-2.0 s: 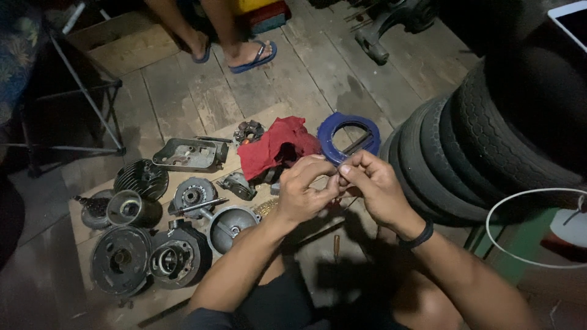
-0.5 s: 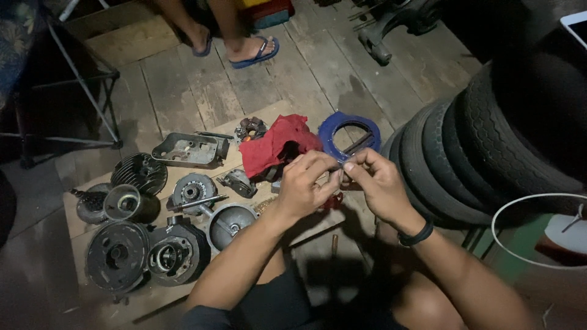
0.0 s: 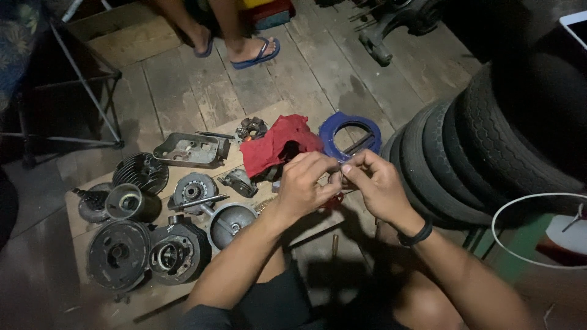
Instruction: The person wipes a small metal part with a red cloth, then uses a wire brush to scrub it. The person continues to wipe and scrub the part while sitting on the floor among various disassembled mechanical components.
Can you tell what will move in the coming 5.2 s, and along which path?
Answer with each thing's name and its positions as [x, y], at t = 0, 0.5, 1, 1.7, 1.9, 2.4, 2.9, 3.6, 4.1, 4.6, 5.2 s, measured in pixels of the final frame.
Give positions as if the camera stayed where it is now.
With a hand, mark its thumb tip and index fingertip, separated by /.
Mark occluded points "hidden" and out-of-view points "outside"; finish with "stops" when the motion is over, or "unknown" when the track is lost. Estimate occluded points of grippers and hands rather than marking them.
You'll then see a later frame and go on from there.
thin metal piston ring: [340, 178] [343, 175] [337, 164] [338, 161] [341, 167] [340, 177] stops
left hand: [336, 170]/[338, 169] [341, 172]/[339, 171] [337, 162]/[336, 157] [333, 162]/[329, 144] [340, 165]/[337, 157] [342, 172]/[337, 168] [341, 174]/[338, 172] [342, 170]/[338, 171] [343, 172]/[336, 174] [341, 168]/[334, 164] [341, 172]/[337, 174]
right hand: [344, 167]/[344, 169] [348, 162]/[348, 167] [352, 160]/[350, 154] [352, 159]/[353, 159] [349, 160]/[351, 159] [343, 167]/[342, 167] [341, 171]/[340, 173] [345, 166]/[342, 169] [343, 168]/[340, 170] [350, 166]/[347, 166] [341, 169]/[339, 171]

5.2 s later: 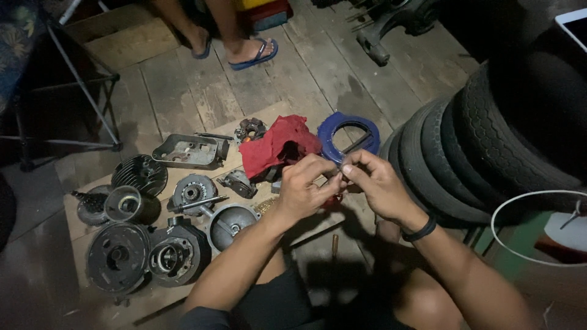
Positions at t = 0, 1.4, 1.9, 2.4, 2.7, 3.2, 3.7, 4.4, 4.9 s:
left hand: [340, 171]/[336, 173] [342, 172]/[332, 179] [335, 164]/[335, 161] [336, 166]/[338, 164] [335, 166]/[335, 164] [339, 172]/[337, 170] [339, 170]/[339, 173] [334, 166]/[333, 165] [339, 171]/[337, 168]
right hand: [340, 168]/[338, 170] [343, 166]/[341, 169] [347, 165]/[348, 157] [345, 172]/[347, 161] [342, 175]/[347, 158] [341, 184]/[345, 170] [340, 183]/[344, 175] [358, 161]/[355, 150] [344, 180]/[348, 167]

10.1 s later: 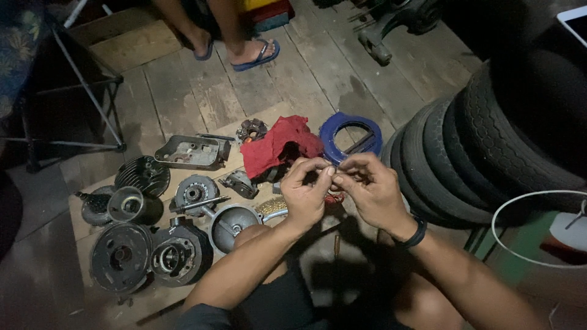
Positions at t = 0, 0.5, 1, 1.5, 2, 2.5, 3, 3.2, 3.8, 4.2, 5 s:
left hand: [332, 167]/[328, 164] [334, 168]/[329, 164] [334, 168]/[329, 164] [332, 166]/[328, 163] [331, 167]/[328, 165] [334, 167]/[330, 162] [335, 169]/[334, 163] [336, 171]/[335, 165] [342, 182]/[344, 178] [344, 186]/[344, 184] [334, 172]/[333, 166]
right hand: [337, 175]/[342, 165] [338, 174]/[343, 164] [336, 177]/[339, 167] [336, 175]/[341, 164] [335, 175]/[338, 168] [341, 172]/[344, 159] [343, 173]/[344, 163] [344, 171]/[344, 165] [350, 179]/[346, 173] [350, 183]/[348, 177] [342, 179]/[342, 170]

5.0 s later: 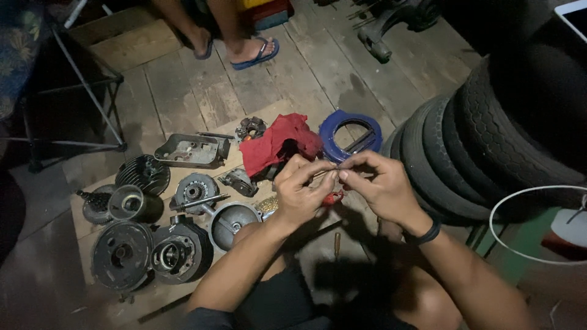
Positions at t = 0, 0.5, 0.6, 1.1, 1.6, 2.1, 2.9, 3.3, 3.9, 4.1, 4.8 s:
left hand: [333, 168]/[332, 163] [336, 170]/[333, 164] [335, 168]/[333, 162] [332, 172]/[332, 166] [335, 169]/[333, 161] [342, 178]/[344, 177] [338, 171]/[336, 166] [339, 173]/[338, 169] [339, 175]/[339, 174] [341, 173]/[339, 170] [337, 176]/[334, 172]
right hand: [341, 175]/[341, 167] [342, 178]/[344, 163] [343, 179]/[345, 164] [340, 178]/[344, 169] [344, 173]/[344, 161] [346, 180]/[344, 181] [343, 174]/[346, 167] stops

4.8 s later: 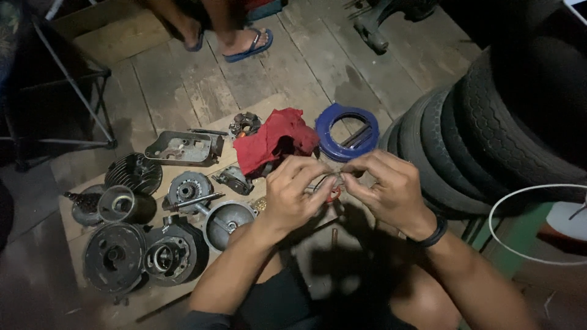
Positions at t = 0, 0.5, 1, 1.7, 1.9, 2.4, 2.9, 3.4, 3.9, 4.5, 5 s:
thin metal piston ring: [330, 183] [330, 184] [331, 188] [332, 195] [332, 196] [333, 194] [335, 196] [342, 202] [344, 195] [347, 199] [348, 198]
left hand: [333, 175]/[330, 171] [330, 173]/[329, 173] [333, 179]/[332, 175] [335, 190]/[330, 187] [336, 192]/[331, 192] [337, 187]/[328, 189] [336, 191]/[333, 190] [339, 200]/[330, 199] [339, 187]/[337, 183] [339, 193]/[334, 188] [342, 192]/[334, 189]
right hand: [345, 168]/[344, 169] [339, 170]/[340, 170] [338, 177]/[341, 174] [336, 186]/[339, 183] [338, 189]/[340, 185] [338, 190]/[337, 185] [339, 192]/[338, 189] [341, 199]/[344, 197] [341, 185]/[339, 182] [339, 191]/[337, 189] [343, 190]/[344, 194]

